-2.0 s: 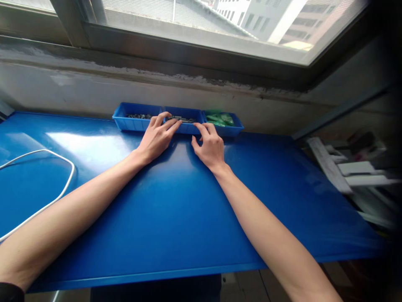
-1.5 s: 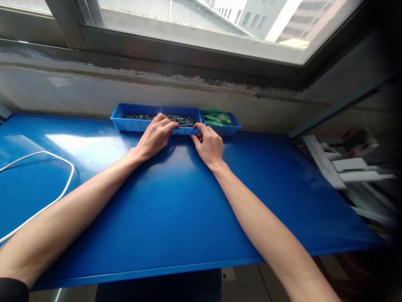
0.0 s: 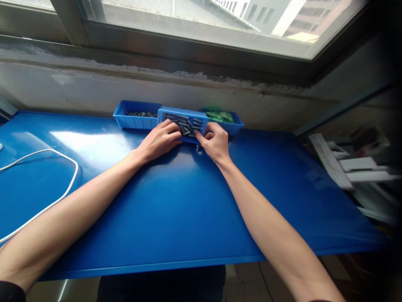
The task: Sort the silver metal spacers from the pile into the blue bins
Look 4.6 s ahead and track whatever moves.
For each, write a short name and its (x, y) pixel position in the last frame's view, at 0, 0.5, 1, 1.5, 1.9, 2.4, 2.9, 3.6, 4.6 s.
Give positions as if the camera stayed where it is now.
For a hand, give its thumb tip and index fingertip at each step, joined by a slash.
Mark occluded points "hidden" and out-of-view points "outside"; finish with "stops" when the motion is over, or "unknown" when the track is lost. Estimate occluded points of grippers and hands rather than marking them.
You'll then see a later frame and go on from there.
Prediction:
left hand: (183, 141)/(182, 140) (184, 144)/(191, 123) (184, 144)/(192, 127) (186, 146)/(192, 128) (187, 145)/(196, 126) (187, 145)/(197, 131) (187, 145)/(196, 131) (186, 142)/(194, 133) (188, 147)/(195, 136)
right hand: (196, 131)/(202, 134) (193, 131)/(205, 118) (194, 134)/(196, 113) (196, 133)/(197, 115) (195, 134)/(195, 115) (196, 136)/(194, 115) (195, 135)/(195, 115) (198, 132)/(197, 115) (197, 132)/(199, 117)

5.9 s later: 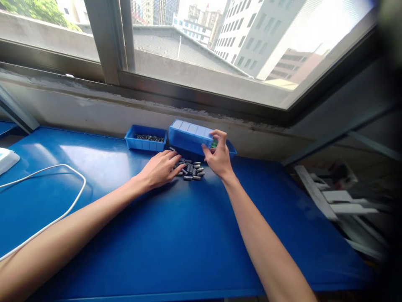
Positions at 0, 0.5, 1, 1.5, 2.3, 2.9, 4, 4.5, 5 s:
blue plastic bin: (146, 139) (146, 139) (146, 139) (146, 139) (146, 139) (146, 135) (138, 146) (159, 152) (178, 155)
pile of silver metal spacers: (190, 170) (190, 170) (190, 170) (184, 169) (183, 172) (210, 179) stops
left hand: (184, 166)/(181, 158) (182, 164)/(178, 156) (171, 160)/(164, 154) (174, 165)/(171, 159) (168, 159)/(167, 161) (160, 161)/(164, 161) (144, 160)/(152, 150) (162, 169)/(164, 162) (179, 171)/(178, 144)
right hand: (202, 144)/(209, 134) (201, 139)/(200, 130) (195, 155)/(190, 147) (198, 162)/(196, 156) (187, 153)/(183, 152) (156, 143)/(155, 142) (165, 182)/(163, 169) (182, 172)/(181, 167) (187, 170)/(180, 162)

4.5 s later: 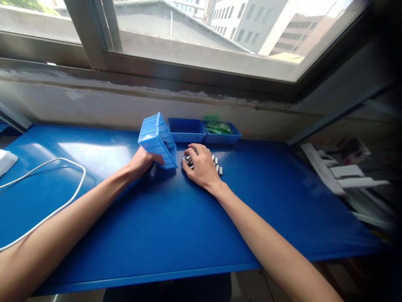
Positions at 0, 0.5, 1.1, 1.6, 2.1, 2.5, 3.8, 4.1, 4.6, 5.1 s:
blue plastic bin: (158, 141) (179, 143) (201, 136) (179, 136) (148, 129) (143, 122) (147, 128) stops
blue plastic bin: (222, 133) (222, 133) (222, 133) (222, 133) (222, 133) (222, 133) (235, 142) (228, 139) (195, 132) (236, 133)
left hand: (164, 158)/(165, 150) (181, 159)/(177, 131) (193, 154)/(192, 116) (174, 150)/(177, 122) (148, 143)/(159, 130) (153, 139)/(159, 138) (202, 141)/(205, 131) (173, 126)/(179, 118) (171, 137)/(169, 126) (196, 143)/(201, 132)
right hand: (184, 160)/(184, 155) (190, 157)/(182, 150) (196, 154)/(191, 155) (189, 153)/(184, 149) (169, 165)/(165, 151) (159, 129)/(156, 129) (237, 152)/(245, 136) (236, 155)/(240, 124) (197, 151)/(191, 106) (235, 148)/(229, 108)

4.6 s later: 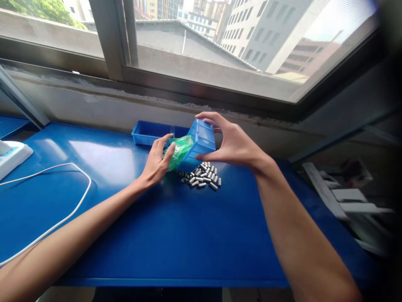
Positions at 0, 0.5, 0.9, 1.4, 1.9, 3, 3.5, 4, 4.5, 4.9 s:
blue plastic bin: (197, 143) (233, 147) (256, 152) (231, 144) (225, 144) stops
small green plastic bag: hidden hidden (194, 208) (194, 208) (194, 208) (189, 190) stops
left hand: (174, 145)/(174, 135) (197, 153)/(203, 143) (216, 170)/(213, 167) (214, 158)/(210, 150) (195, 157)/(193, 152) (188, 177)/(200, 166) (183, 160)/(178, 167) stops
right hand: (197, 160)/(195, 119) (233, 162)/(230, 124) (260, 167)/(261, 129) (239, 152)/(247, 136) (228, 156)/(232, 147) (213, 155)/(211, 156) (208, 159)/(214, 172) (207, 160)/(213, 173) (209, 158)/(214, 172) (211, 158)/(211, 163)

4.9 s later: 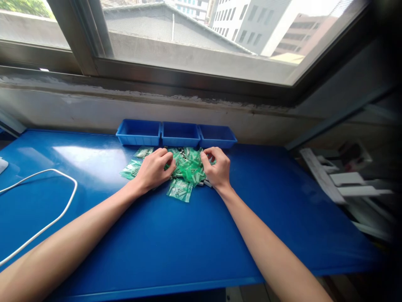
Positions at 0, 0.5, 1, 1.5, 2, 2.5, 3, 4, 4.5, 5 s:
small green plastic bag: hidden hidden hidden (197, 155) (209, 150) (216, 131) (211, 138) hidden hidden hidden
small green plastic bag: (217, 168) (217, 168) (217, 168) (217, 168) (217, 168) (217, 168) (217, 168) (211, 154) (219, 136) (218, 138)
left hand: (173, 160)/(168, 167) (174, 159)/(169, 166) (173, 159)/(169, 165) (184, 153)/(183, 157) (204, 155)/(204, 141) (196, 148)/(196, 144) (190, 159)/(198, 153) (219, 162)/(210, 150) (197, 157)/(199, 148) (195, 157)/(201, 157)
right hand: (204, 153)/(203, 159) (201, 156)/(200, 155) (200, 158)/(199, 156) (200, 162)/(199, 149) (216, 147)/(212, 145) (218, 136)/(224, 138) (221, 148)/(220, 147) (215, 148)/(216, 144) (219, 140)/(222, 141) (214, 145)/(213, 143)

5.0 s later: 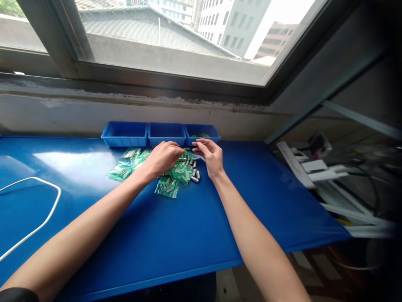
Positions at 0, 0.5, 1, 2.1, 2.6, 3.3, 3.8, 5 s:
small green plastic bag: (183, 159) (184, 151) (192, 142) (200, 135) hidden hidden hidden hidden
small green plastic bag: hidden hidden hidden (184, 155) (183, 154) (201, 134) hidden hidden
small green plastic bag: hidden hidden (181, 173) (181, 173) (181, 173) (192, 186) (183, 155) (199, 134)
left hand: (181, 154)/(187, 155) (183, 143)/(184, 142) (180, 144)/(180, 140) (187, 151)/(182, 151) (187, 148)/(181, 149) (190, 194)/(190, 176) (189, 163)/(185, 149) (179, 162)/(183, 155)
right hand: (198, 142)/(197, 140) (194, 145)/(186, 147) (194, 143)/(198, 146) (200, 141)/(195, 143) (187, 154)/(189, 154) (205, 142)/(206, 139) (199, 142)/(196, 143) (200, 142)/(199, 138)

